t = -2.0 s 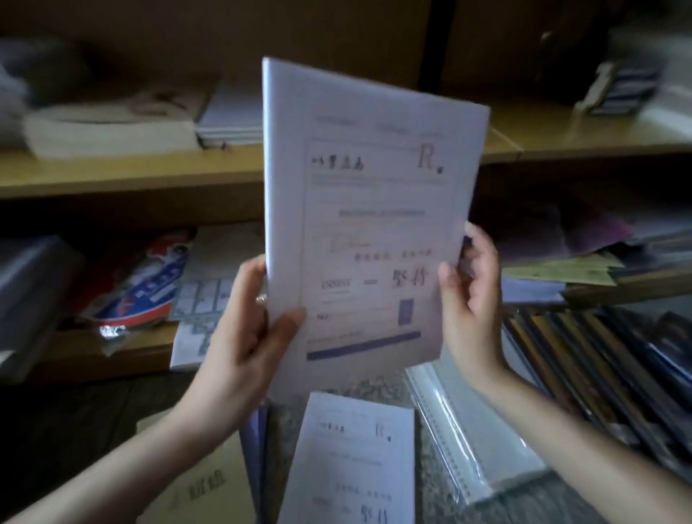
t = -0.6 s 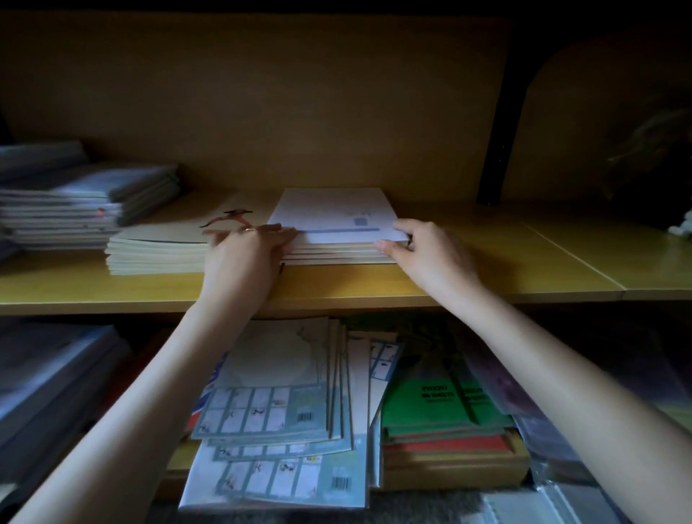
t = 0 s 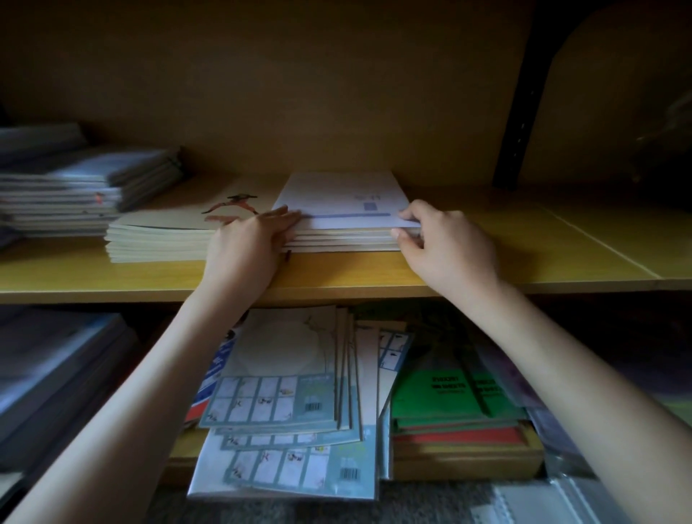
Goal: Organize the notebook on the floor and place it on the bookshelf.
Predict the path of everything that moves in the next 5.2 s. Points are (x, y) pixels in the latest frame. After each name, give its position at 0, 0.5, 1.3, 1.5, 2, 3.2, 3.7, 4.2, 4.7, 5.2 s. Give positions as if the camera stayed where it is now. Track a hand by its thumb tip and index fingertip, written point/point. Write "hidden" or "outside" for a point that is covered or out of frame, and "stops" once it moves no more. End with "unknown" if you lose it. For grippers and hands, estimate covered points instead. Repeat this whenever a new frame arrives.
white notebook with blue stripe and Chinese print: outside outside outside outside outside (348, 214) (345, 196) (340, 186) (341, 189) (344, 191)
left hand: (285, 219)/(300, 193) (322, 323)/(342, 312) outside outside outside (303, 259)/(291, 232) (298, 237)/(289, 220) (286, 224)/(283, 207) (297, 236)/(289, 202) (295, 230)/(275, 197)
right hand: (395, 220)/(400, 200) (431, 349)/(420, 351) outside outside outside (436, 212)/(423, 212) (412, 231)/(402, 206) (404, 218)/(401, 213) (393, 235)/(412, 215) (389, 238)/(416, 206)

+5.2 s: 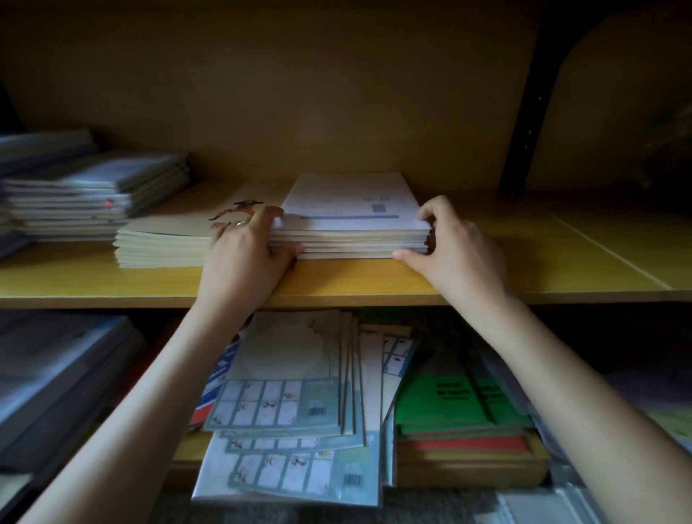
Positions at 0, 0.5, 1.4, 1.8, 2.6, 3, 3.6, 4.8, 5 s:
white notebook with blue stripe and Chinese print: (350, 200) (376, 214) stops
translucent spiral notebook in plastic wrap: outside outside outside outside outside outside outside (403, 316) (388, 213)
left hand: (301, 238)/(282, 204) (358, 324)/(373, 299) outside outside outside outside outside (292, 283)/(300, 245) (319, 281)/(316, 209)
right hand: (395, 245)/(422, 214) (449, 276)/(431, 240) outside outside outside outside outside (541, 402)/(490, 326) (458, 249)/(448, 227)

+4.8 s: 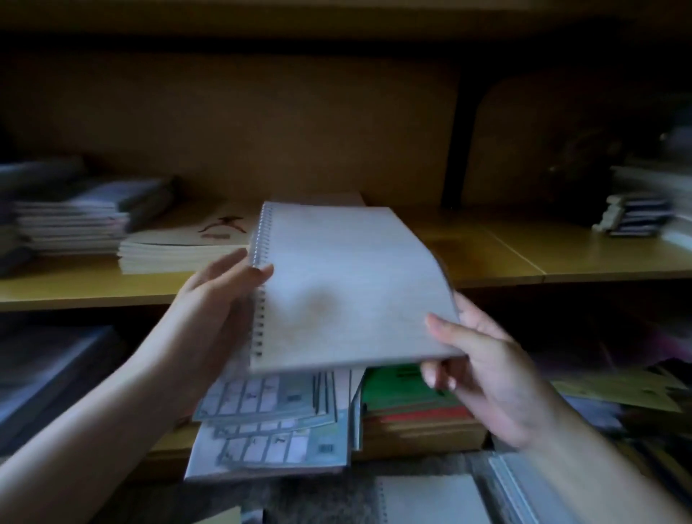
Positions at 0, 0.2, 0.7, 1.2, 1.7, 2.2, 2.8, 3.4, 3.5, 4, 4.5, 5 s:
translucent spiral notebook in plastic wrap: (344, 283) (338, 222) (324, 214) (317, 206) (313, 210) (317, 209) (314, 211) (312, 210) (313, 211) (316, 227) hidden hidden
translucent spiral notebook in plastic wrap: (430, 502) (430, 502) (430, 502) (430, 502) (430, 502) (430, 502) (430, 502) (430, 502) (430, 502) (430, 502) outside outside
left hand: (274, 267)/(278, 244) (292, 266)/(288, 220) (278, 241)/(274, 220) (273, 230)/(265, 217) (274, 229)/(268, 211) (277, 234)/(272, 213) (281, 239)/(257, 206) (279, 253)/(257, 226) (275, 254)/(253, 222) (367, 497)/(381, 480) outside outside
right hand: (423, 328)/(399, 289) (390, 247)/(387, 233) (355, 232)/(371, 204) (387, 210)/(359, 190) (366, 224)/(353, 209) (358, 233)/(359, 220) (355, 237)/(362, 220) (351, 248)/(364, 219) (351, 248)/(364, 215) (466, 490)/(451, 488) outside outside

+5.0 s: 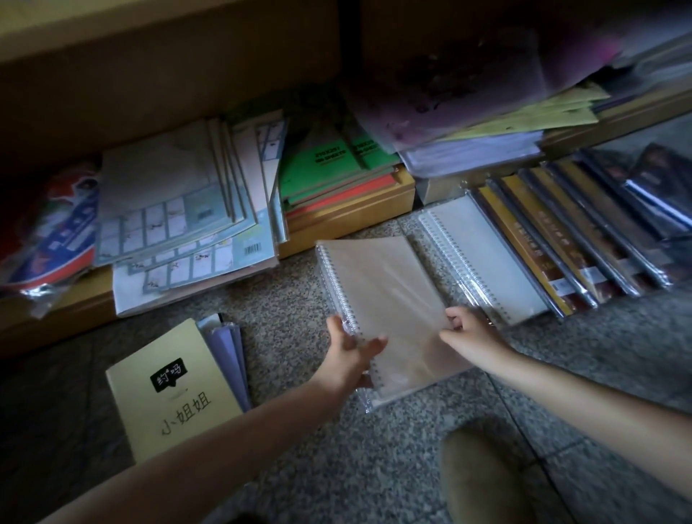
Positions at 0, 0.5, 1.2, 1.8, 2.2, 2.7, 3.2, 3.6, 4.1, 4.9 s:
translucent spiral notebook in plastic wrap: (391, 316) (368, 245) outside outside outside outside outside outside outside outside
translucent spiral notebook in plastic wrap: hidden (312, 242) (312, 242) (312, 242) (312, 242) (312, 242) (312, 242) (312, 242) (312, 242) (389, 320)
left hand: (385, 336)/(359, 326) (338, 288)/(322, 226) outside outside outside outside outside outside (117, 24)/outside (365, 353)/(365, 349)
right hand: (438, 334)/(441, 331) (421, 304)/(416, 266) outside outside outside outside outside outside (272, 2)/outside (431, 341)/(441, 338)

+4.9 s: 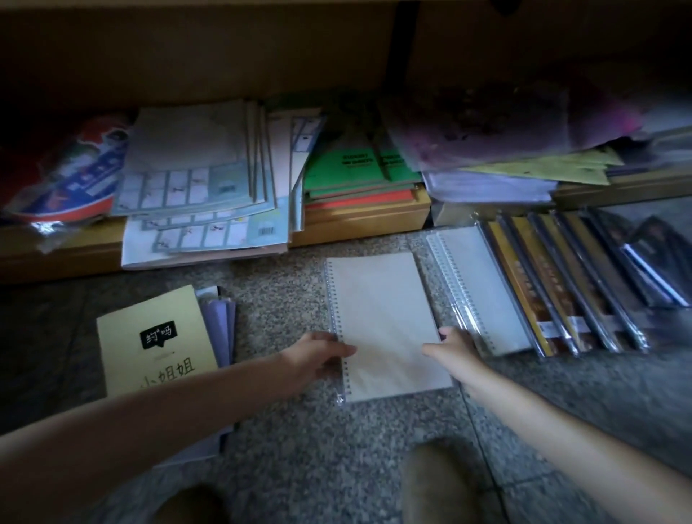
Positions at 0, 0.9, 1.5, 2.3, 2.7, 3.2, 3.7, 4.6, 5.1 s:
translucent spiral notebook in plastic wrap: (385, 324) (287, 63) hidden outside outside outside outside hidden hidden
left hand: (354, 352)/(355, 348) (249, 208)/(213, 129) outside outside outside outside outside (339, 331)/(360, 320) (362, 329)/(379, 323)
right hand: (419, 354)/(427, 354) (396, 242)/(394, 202) outside outside outside outside outside (450, 336)/(456, 285) (466, 304)/(490, 279)

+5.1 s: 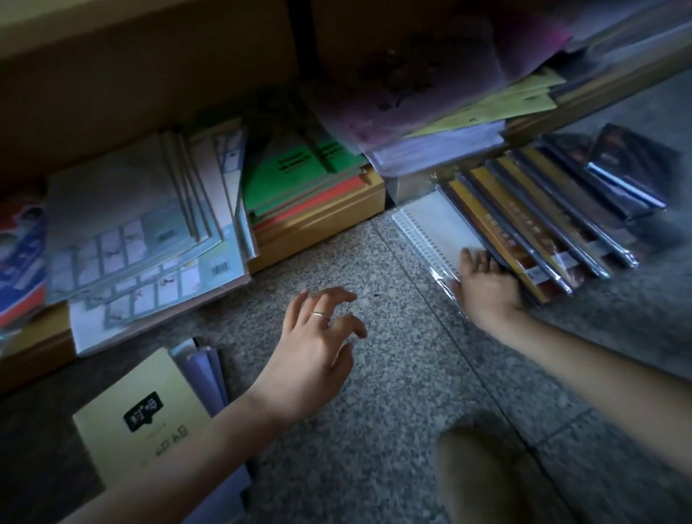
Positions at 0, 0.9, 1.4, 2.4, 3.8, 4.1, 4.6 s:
translucent spiral notebook in plastic wrap: (452, 236) (445, 232) (256, 391) (143, 256) outside outside outside
left hand: (346, 345)/(361, 333) (331, 362)/(344, 348) (269, 339)/(306, 336) (106, 249)/(115, 222) outside outside outside
right hand: (450, 274)/(466, 241) (471, 259)/(467, 241) (285, 383)/(282, 361) (321, 302)/(307, 287) outside outside outside

